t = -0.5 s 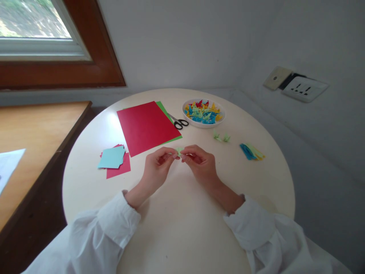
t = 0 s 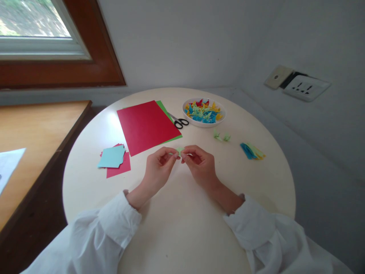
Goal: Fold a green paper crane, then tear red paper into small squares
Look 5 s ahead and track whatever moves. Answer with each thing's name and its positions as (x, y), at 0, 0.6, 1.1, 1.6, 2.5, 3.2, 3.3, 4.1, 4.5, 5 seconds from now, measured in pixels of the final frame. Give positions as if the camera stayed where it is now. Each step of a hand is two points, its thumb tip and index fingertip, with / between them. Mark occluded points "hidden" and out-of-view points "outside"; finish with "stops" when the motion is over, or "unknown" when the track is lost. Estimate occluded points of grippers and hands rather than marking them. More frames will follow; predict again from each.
small light green folded paper: (180, 151) (179, 151) (179, 152) (177, 152) (178, 151) (179, 155) (177, 156) (181, 162) (182, 159) (179, 157)
left hand: (177, 155)/(178, 156) (178, 157)/(178, 157) (178, 156)/(177, 157) (179, 154)/(171, 153) (178, 152)/(176, 157) (178, 154)/(174, 160) (176, 153)/(175, 158) (180, 163)/(184, 163) (186, 158)/(187, 159) (182, 155)/(177, 157)

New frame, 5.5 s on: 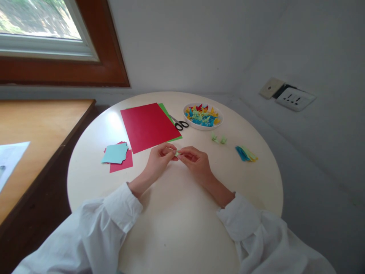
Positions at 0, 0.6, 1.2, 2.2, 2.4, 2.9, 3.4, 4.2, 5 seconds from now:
right hand: (178, 156)/(178, 154) (179, 155)/(180, 155) (180, 154)/(182, 155) (181, 154)/(182, 155) (182, 154)/(182, 156) (180, 155)/(181, 156) (180, 153)/(181, 155) (180, 153)/(181, 153) (182, 152)/(184, 145)

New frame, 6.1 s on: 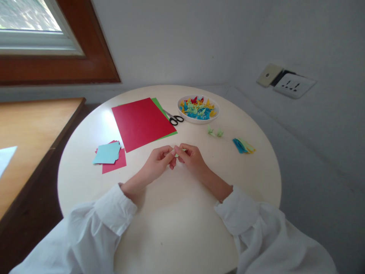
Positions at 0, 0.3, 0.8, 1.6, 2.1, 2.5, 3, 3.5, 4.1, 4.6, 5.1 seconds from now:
small light green folded paper: (176, 154) (176, 154) (176, 150) (174, 145) (173, 147) stops
left hand: (180, 151)/(175, 163) (180, 151)/(175, 163) (179, 149)/(174, 161) (174, 146)/(172, 145) (173, 147)/(171, 146) (174, 149)/(172, 147) (176, 151)/(172, 150) (177, 151)/(172, 150) stops
right hand: (173, 147)/(181, 159) (174, 146)/(181, 160) (178, 142)/(182, 155) (176, 148)/(176, 146) (174, 150)/(175, 151) (174, 150)/(175, 154) (176, 149)/(176, 151) (175, 150)/(176, 151) (174, 150)/(178, 149) (173, 151)/(179, 147) (173, 150)/(176, 144)

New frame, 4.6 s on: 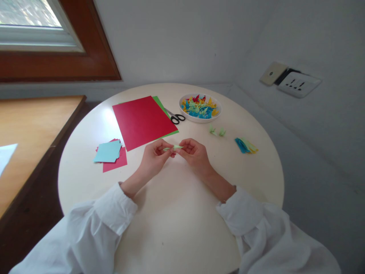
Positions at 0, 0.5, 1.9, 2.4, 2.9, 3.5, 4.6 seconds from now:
right hand: (174, 150)/(181, 146) (175, 149)/(178, 142) (175, 148)/(176, 147) (175, 150)/(177, 151) (173, 153)/(172, 149) (177, 148)/(177, 147) (176, 149)/(176, 149)

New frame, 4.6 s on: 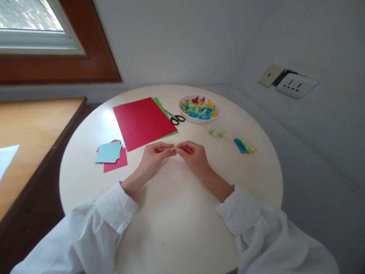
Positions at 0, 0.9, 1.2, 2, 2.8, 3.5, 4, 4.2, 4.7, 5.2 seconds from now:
right hand: (176, 149)/(176, 149) (175, 149)/(176, 150) (175, 149)/(176, 149) (175, 149)/(180, 144) (176, 148)/(177, 147) (177, 146)/(180, 140) (176, 148)/(177, 149) stops

